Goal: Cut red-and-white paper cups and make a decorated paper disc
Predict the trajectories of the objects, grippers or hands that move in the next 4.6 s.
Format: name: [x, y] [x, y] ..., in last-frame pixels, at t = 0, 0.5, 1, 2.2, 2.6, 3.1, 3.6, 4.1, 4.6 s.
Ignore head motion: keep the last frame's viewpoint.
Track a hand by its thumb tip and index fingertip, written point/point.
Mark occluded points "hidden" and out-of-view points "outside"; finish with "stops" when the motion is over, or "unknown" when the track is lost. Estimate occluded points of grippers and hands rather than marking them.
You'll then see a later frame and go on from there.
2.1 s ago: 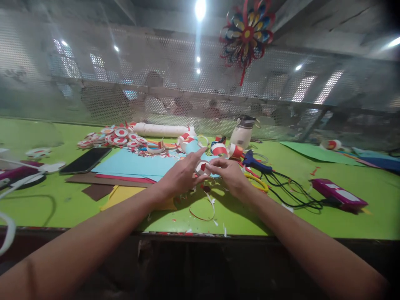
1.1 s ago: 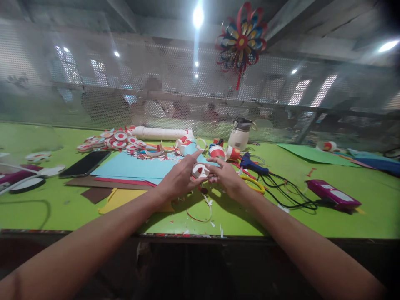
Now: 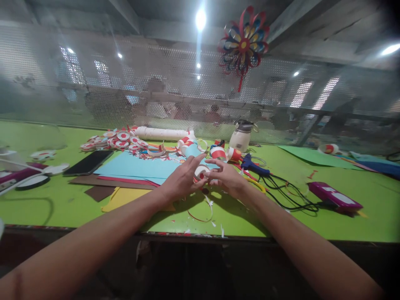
left hand: [204, 179]/[207, 156] [205, 181]/[209, 162] [203, 178]/[203, 168] [198, 174]/[196, 166] [200, 175]/[197, 166] [198, 174]/[201, 170] [199, 171]/[201, 161] [203, 170]/[198, 166] [202, 175]/[201, 167]
right hand: [205, 174]/[205, 162] [204, 177]/[204, 166] [203, 178]/[203, 166] [202, 174]/[200, 173] [201, 177]/[202, 174] [201, 175]/[201, 176] [203, 175]/[197, 173] [204, 172]/[202, 168] [203, 175]/[202, 173]

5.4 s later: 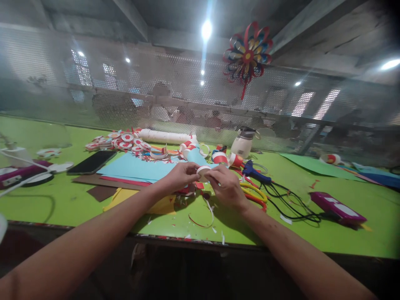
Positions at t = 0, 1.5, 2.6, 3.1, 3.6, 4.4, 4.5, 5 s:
red-and-white rimmed paper disc: [204, 172] [203, 175] [204, 169] [201, 176] [199, 180] [200, 182] [199, 183] [200, 190]
left hand: [203, 178]/[205, 174] [207, 176]/[199, 176] [205, 175]/[206, 170] [204, 175]/[202, 171] [203, 178]/[202, 173] [201, 182]/[202, 174] [203, 181]/[202, 179] [208, 184]/[203, 187]
right hand: [209, 175]/[204, 179] [212, 168]/[212, 164] [205, 174]/[205, 176] [203, 176]/[202, 174] [202, 181]/[199, 177] [204, 179]/[208, 185] [202, 182]/[211, 190] [202, 188]/[209, 193]

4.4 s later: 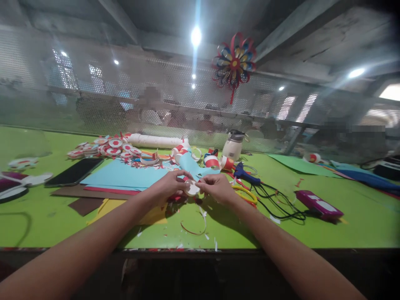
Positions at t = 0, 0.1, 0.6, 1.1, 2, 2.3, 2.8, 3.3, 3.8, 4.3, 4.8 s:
red-and-white rimmed paper disc: [192, 188] [191, 189] [192, 196] [185, 179] [184, 181] [185, 176] [184, 172] [183, 173] [183, 178] stops
blue hot glue gun: [246, 175] [246, 175] [246, 175] [246, 175] [242, 173] [240, 172] [260, 153] [215, 172] [210, 176] stops
left hand: [193, 188]/[194, 180] [194, 187]/[193, 185] [200, 190]/[195, 193] [190, 174]/[185, 177] [188, 176]/[183, 179] [185, 172]/[183, 175] [183, 168]/[179, 171] [181, 167]/[178, 168] [184, 172]/[182, 172] stops
right hand: [195, 184]/[200, 191] [194, 188]/[202, 196] [193, 194]/[201, 199] [216, 162]/[215, 171] [247, 177]/[248, 173] [243, 176]/[244, 173] [253, 156]/[256, 153] [215, 178]/[214, 188] [209, 182]/[212, 191] [207, 182]/[212, 194] [208, 183]/[215, 194]

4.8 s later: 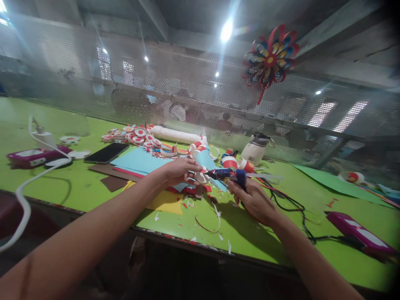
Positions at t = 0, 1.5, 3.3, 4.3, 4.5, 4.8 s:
blue hot glue gun: [230, 176] [231, 178] hidden [263, 179] stops
left hand: [205, 170]/[202, 170] [206, 171]/[203, 172] [205, 171]/[202, 173] [206, 179]/[206, 177] [204, 182]/[208, 175] [203, 184]/[211, 171]

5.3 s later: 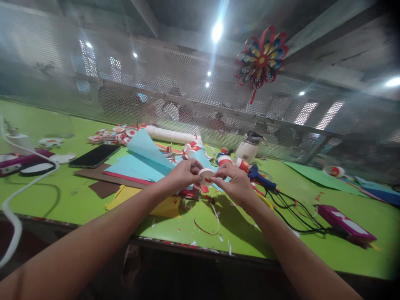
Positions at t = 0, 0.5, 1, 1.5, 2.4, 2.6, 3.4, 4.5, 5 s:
left hand: [202, 181]/[203, 172] [204, 179]/[202, 172] [208, 178]/[203, 171] [209, 178]/[203, 171] [208, 180]/[203, 174] [207, 179]/[201, 173] [207, 174]/[200, 170] stops
right hand: [211, 178]/[211, 180] [212, 176]/[212, 177] [212, 175]/[213, 176] [213, 175]/[211, 177] [212, 175]/[211, 179] [215, 173]/[215, 178] [214, 173]/[216, 169] [214, 177]/[209, 166] [212, 177]/[208, 166]

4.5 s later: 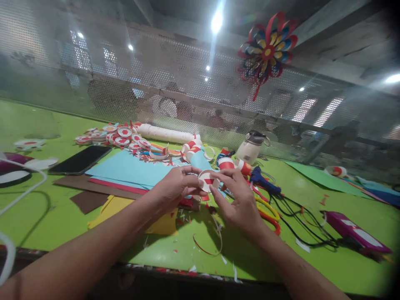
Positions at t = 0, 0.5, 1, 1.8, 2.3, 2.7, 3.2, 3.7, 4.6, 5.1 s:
red-and-white rimmed paper disc: [208, 181] [209, 181] [209, 181] [208, 180] [208, 180] [207, 180] [211, 177] [216, 177] [214, 181] [211, 184]
left hand: [210, 185]/[204, 175] [211, 184]/[205, 174] [211, 185]/[204, 175] [210, 183]/[205, 176] [209, 181]/[203, 174] [210, 181]/[203, 174] [214, 183]/[208, 173] [216, 183]/[213, 176] [215, 180]/[216, 177] [215, 181]/[211, 181]
right hand: [215, 188]/[210, 175] [214, 188]/[209, 175] [214, 188]/[209, 177] [214, 187]/[213, 179] [214, 187]/[212, 178] [214, 187]/[212, 179] [219, 182]/[223, 173] [222, 182]/[220, 176] [220, 183]/[215, 178] [215, 182]/[211, 184]

